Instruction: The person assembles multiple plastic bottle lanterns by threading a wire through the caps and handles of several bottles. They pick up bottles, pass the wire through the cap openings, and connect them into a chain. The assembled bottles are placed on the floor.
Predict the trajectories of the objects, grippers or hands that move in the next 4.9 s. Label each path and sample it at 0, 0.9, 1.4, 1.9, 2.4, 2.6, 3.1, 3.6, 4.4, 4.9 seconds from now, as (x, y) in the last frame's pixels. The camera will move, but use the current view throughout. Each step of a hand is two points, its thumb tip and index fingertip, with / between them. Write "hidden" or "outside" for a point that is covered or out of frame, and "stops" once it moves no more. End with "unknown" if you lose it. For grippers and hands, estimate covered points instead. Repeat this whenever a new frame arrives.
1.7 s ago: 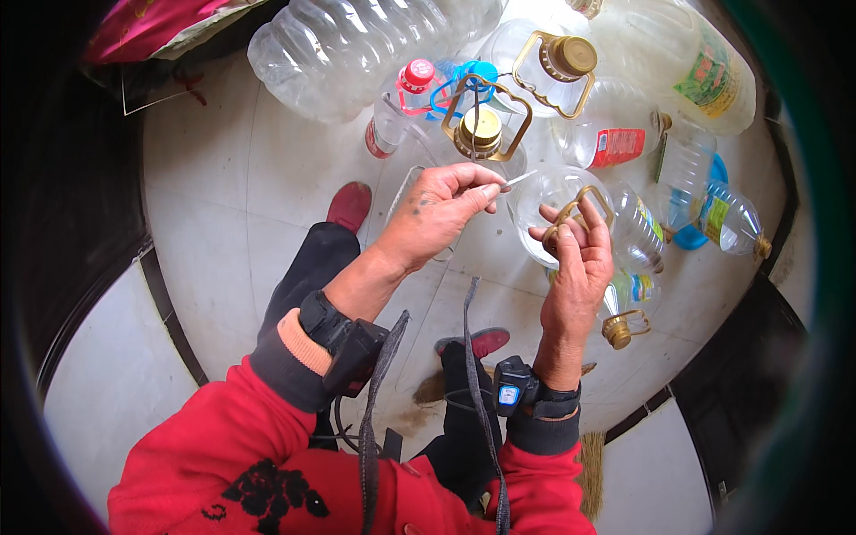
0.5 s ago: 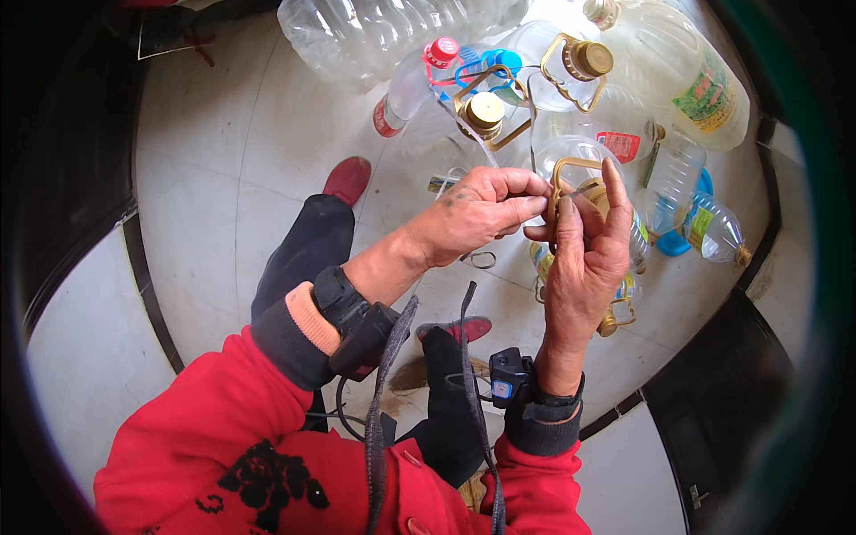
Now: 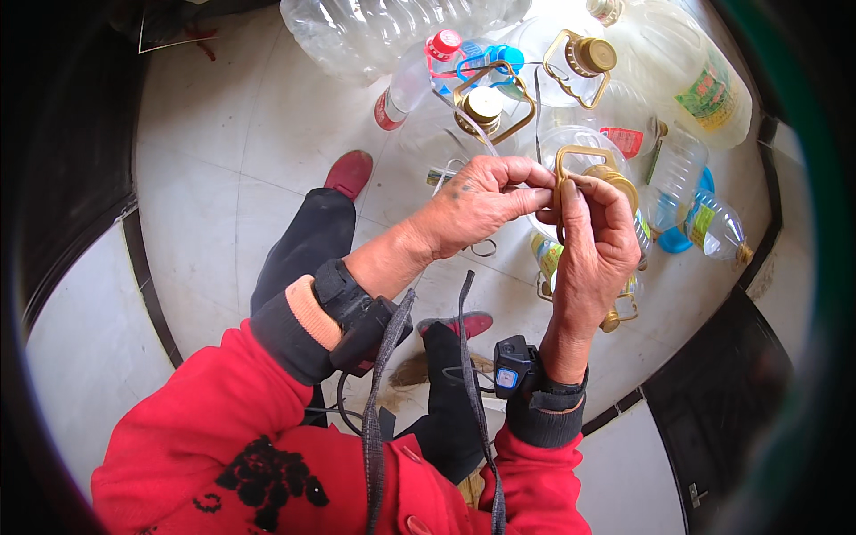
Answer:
bunch of plastic bottles with red, blue and gold caps: (490, 88) (487, 89) (494, 85) (554, 117) (551, 127) (552, 127) (548, 127) (539, 119) (523, 102) (521, 105)
thin flat grey wire: (556, 190) (552, 179) (546, 179) (568, 187) (556, 187) (558, 185) (551, 181) (547, 180) (501, 155) (544, 211)
clear bottle with gold cap and handle: (582, 177) (579, 156) (579, 157) (602, 188) (596, 197) (596, 198) (591, 198) (588, 183) (592, 139) (592, 141)
gold-capped bottle with green and yellow label: (559, 265) (559, 265) (559, 265) (559, 265) (559, 265) (602, 276) (595, 277) (604, 265) (547, 230) (533, 230)
left hand: (554, 192)/(568, 190) (537, 165)/(544, 170) (531, 158)/(541, 155) (544, 185)/(557, 187) (538, 186)/(539, 188) (538, 187)/(539, 189) (533, 182)/(535, 184) (533, 185)/(537, 182) (532, 210)/(549, 208) (530, 211)/(544, 208)
right hand: (573, 191)/(574, 179) (613, 190)/(605, 183) (609, 186)/(598, 179) (618, 185)/(610, 183) (654, 301)/(662, 291) (629, 320)/(636, 306) (619, 316)/(619, 306) (619, 288)/(619, 283) (592, 236)/(603, 218) (563, 244)/(574, 221)

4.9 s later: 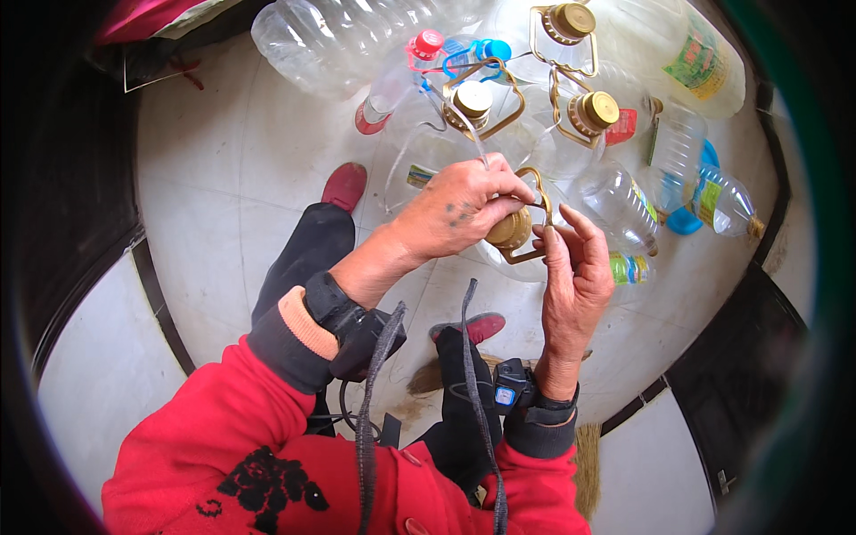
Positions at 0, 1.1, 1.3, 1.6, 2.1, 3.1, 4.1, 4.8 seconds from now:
bunch of plastic bottles with red, blue and gold caps: (492, 96) (493, 102) (493, 99) (494, 96) (514, 110) (523, 149) (519, 160) (479, 121)
thin flat grey wire: (531, 203) (526, 239) (534, 235) (537, 221) (541, 223) (525, 213) (519, 214) (538, 217)
clear bottle with gold cap and handle: (572, 123) (565, 133) (565, 133) (563, 133) (578, 153) (564, 183) (562, 190) (436, 140)
gold-capped bottle with green and yellow label: (515, 225) (507, 224) (507, 224) (509, 226) (495, 238) (472, 246) (472, 247) (534, 174)
gold-capped bottle with green and blue label: (621, 270) (621, 270) (621, 270) (621, 270) (621, 270) (621, 270) (608, 275) (604, 232)
left hand: (516, 205)/(531, 200) (512, 218)/(534, 209) (518, 216)/(535, 203) (525, 215)/(538, 188) (522, 231)/(538, 220) (524, 217)/(525, 226) (510, 218)/(518, 213) (526, 223)/(540, 216)
right hand: (553, 236)/(563, 210) (541, 228)/(529, 217) (556, 222)/(536, 218) (555, 224)/(537, 231) (551, 220)/(550, 230) (612, 241)/(595, 236) (566, 284)/(561, 285) (638, 282)/(631, 276)

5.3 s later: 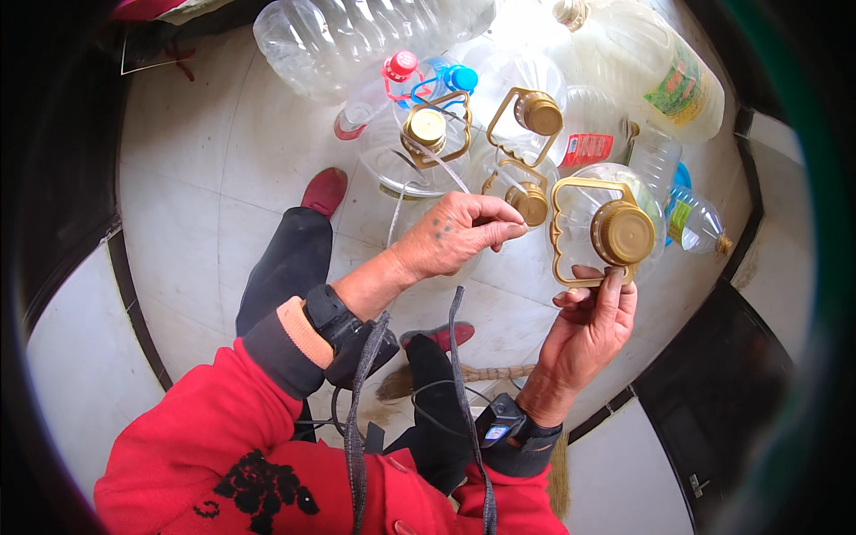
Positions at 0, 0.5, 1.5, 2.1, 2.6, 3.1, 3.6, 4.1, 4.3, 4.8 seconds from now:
bunch of plastic bottles with red, blue and gold caps: (461, 123) (459, 129) (452, 136) (457, 133) (539, 197) (571, 259) (521, 288) (543, 101) (539, 67) (456, 27)
thin flat grey wire: (522, 223) (530, 227) (523, 238) (549, 243) (658, 339) (672, 413) (695, 388) (789, 155) hidden outside
clear bottle with gold cap and handle: (415, 144) (415, 148) (413, 153) (418, 152) (581, 228) (600, 283) (596, 236) (584, 163) hidden hidden
gold-capped bottle with green and yellow label: (508, 185) (505, 191) (485, 220) (473, 224) (530, 283) (602, 353) (598, 372) (684, 199) (685, 112) hidden
gold-capped bottle with green and blue label: (609, 217) (607, 172) (589, 170) (587, 169) (642, 194) (653, 276) (611, 306) (666, 89) (639, 24) outside
left hand: (517, 231)/(527, 227) (514, 233)/(527, 224) (522, 229)/(527, 240) (527, 224)/(539, 227) (508, 224)/(530, 208) (491, 286)/(498, 291) (491, 349)/(492, 359) (453, 135)/(487, 139) (455, 154)/(485, 143) (463, 148)/(492, 142)
right hand: (624, 277)/(612, 270) (620, 239)/(606, 231) (580, 237)/(573, 231) (573, 251)/(563, 240) (707, 391)/(700, 385) (715, 460)/(710, 453) (767, 403)/(761, 397) unknown

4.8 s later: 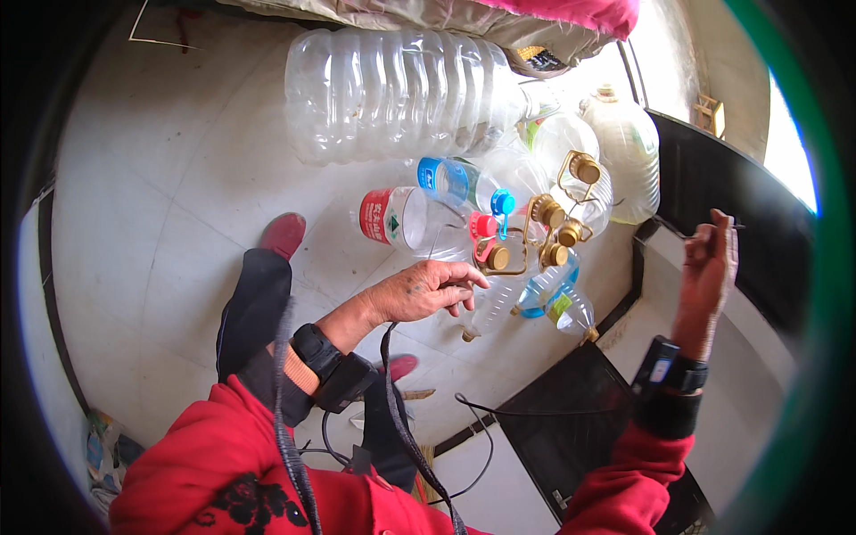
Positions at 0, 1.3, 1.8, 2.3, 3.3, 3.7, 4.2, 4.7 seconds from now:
bunch of plastic bottles with red, blue and gold caps: (498, 203) (497, 239) (496, 242) (487, 248) (512, 214) (502, 200) (507, 207) (519, 210)
thin flat grey wire: (642, 237) (465, 310) (455, 301) (454, 291) (489, 291) (485, 289) (492, 296) (493, 297)
clear bottle with gold cap and handle: hidden hidden hidden hidden (575, 174) (568, 159) (572, 169) (577, 175)
gold-capped bottle with green and blue label: (564, 154) (524, 256) (520, 255) (515, 257) (526, 254) (529, 251) (533, 254) (533, 258)
ribbed gold-capped bottle with green label: (490, 305) (490, 305) (490, 305) (492, 292) (529, 327) (491, 306) (494, 319) (501, 321)
left hand: (471, 293)/(484, 287) (467, 308)/(466, 308) (458, 295)/(457, 296) (456, 294)/(453, 293) (483, 285)/(483, 285) (487, 275)/(493, 279) (494, 276)/(499, 279) (490, 281)/(491, 283)
right hand: (728, 224)/(712, 210) (464, 325)/(472, 318) (477, 341)/(482, 334) (464, 332)/(463, 328) (514, 333)/(511, 327) (498, 313)/(489, 309) (513, 303)/(529, 289) (506, 301)/(510, 294)

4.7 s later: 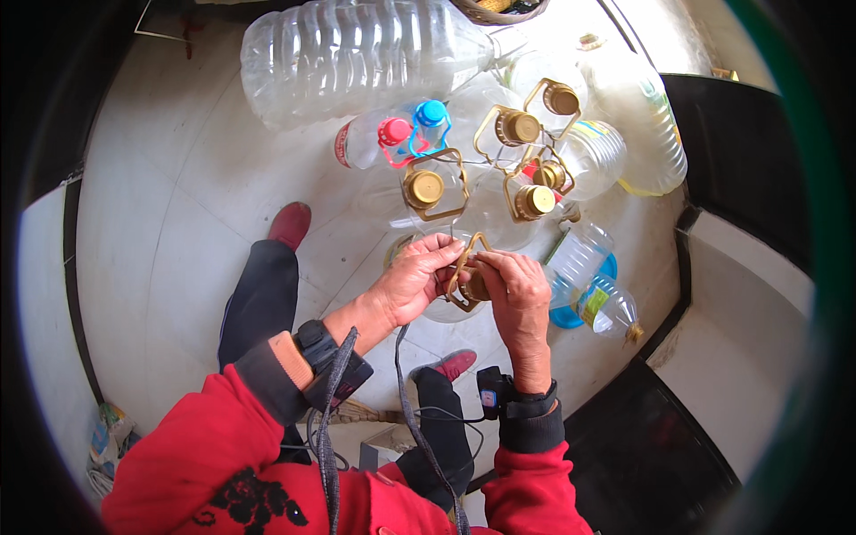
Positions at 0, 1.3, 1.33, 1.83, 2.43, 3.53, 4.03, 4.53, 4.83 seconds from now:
bunch of plastic bottles with red, blue and gold caps: (481, 144) (502, 170) (503, 169) (529, 185) (518, 175) (497, 173) (501, 187) (495, 183) (493, 177)
thin flat grey wire: (463, 265) (478, 271) (478, 270) (486, 259) (464, 243) (441, 242) (446, 239) (458, 243) (456, 234)
clear bottle with gold cap and handle: (546, 86) (567, 108) (568, 108) (582, 128) (575, 116) hidden (570, 138) (564, 133) (563, 125)
gold-capped bottle with green and yellow label: (586, 158) (598, 176) (599, 176) (612, 191) (605, 181) (585, 178) (593, 196) (582, 193) (580, 190)
gold-capped bottle with green and blue label: (515, 207) (537, 217) (538, 218) (550, 224) (537, 220) (522, 215) (518, 233) stops
ribbed gold-capped bottle with green label: (441, 274) (472, 269) (473, 269) (472, 280) (465, 266) (426, 270) (435, 272) (449, 275) (450, 272)
gold-capped bottle with red label: (542, 181) (542, 181) (542, 181) (542, 181) (542, 181) (529, 205) (560, 245) (556, 262) (550, 258)
left hand: (456, 242)/(462, 247) (482, 266)/(496, 241) (481, 273)/(494, 251) (470, 271)/(468, 275) (456, 246)/(455, 256) (434, 244)/(432, 250) (440, 238)/(438, 248) (448, 241)/(456, 252) (445, 237)/(454, 245)
right hand: (482, 270)/(485, 259) (521, 261)/(510, 266) (517, 259)/(507, 265) (531, 239)/(518, 250) (559, 250)/(554, 250) (535, 240)/(541, 238) (582, 291)/(588, 288) (570, 280)/(573, 273) (557, 271)/(561, 262)

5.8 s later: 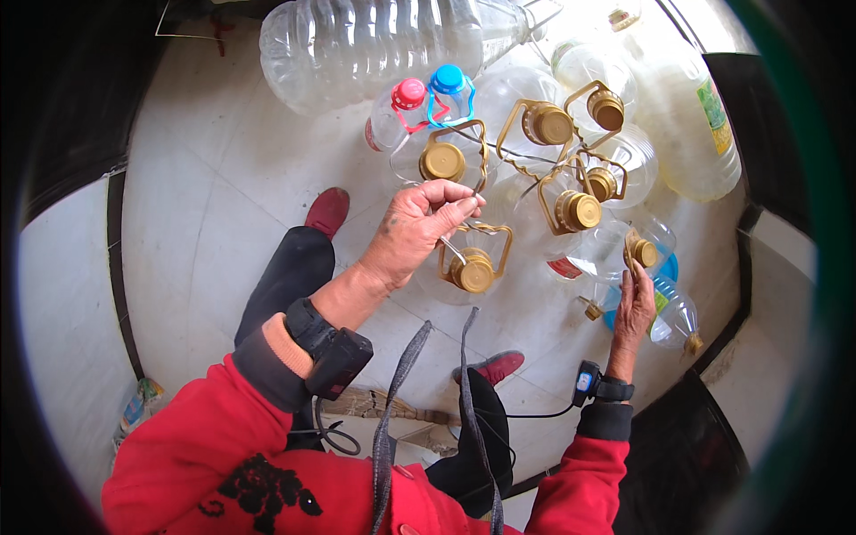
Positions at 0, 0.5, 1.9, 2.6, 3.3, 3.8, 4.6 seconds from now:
bunch of plastic bottles with red, blue and gold caps: (515, 150) (516, 155) (518, 148) (511, 154) (515, 180) (499, 177) (528, 170)
thin flat grey wire: (477, 194) (479, 195) (521, 248) (548, 260) (658, 288) (677, 309) (452, 250)
clear bottle with gold cap and handle: (594, 83) (596, 91) (595, 88) (592, 88) (585, 87) (553, 91) (596, 108)
gold-capped bottle with green and yellow label: (621, 166) (620, 172) (618, 170) (615, 170) (615, 165) (601, 155) (641, 167)
gold-capped bottle with green and blue label: (559, 218) (556, 217) (549, 211) (545, 214) (566, 208) (573, 205) (601, 216)
ribbed gold-capped bottle with green label: (463, 265) (464, 263) (452, 276) (453, 275) (487, 267) (501, 279) hidden
gold-capped bottle with red label: (591, 251) (586, 254) (535, 310) (532, 304) (565, 286) (573, 250) (606, 277)
left hand: (469, 202)/(479, 200) (473, 205)/(483, 202) (511, 250)/(525, 247) (509, 222)/(523, 208) (466, 212)/(465, 167) (349, 141)/(337, 114) (473, 223)/(500, 221)
right hand: (627, 275)/(633, 265) (619, 273)/(624, 262) (546, 254)/(558, 239) (579, 266)/(581, 260) (702, 290)/(698, 283) (746, 341)/(742, 336) (483, 241)/(487, 238)

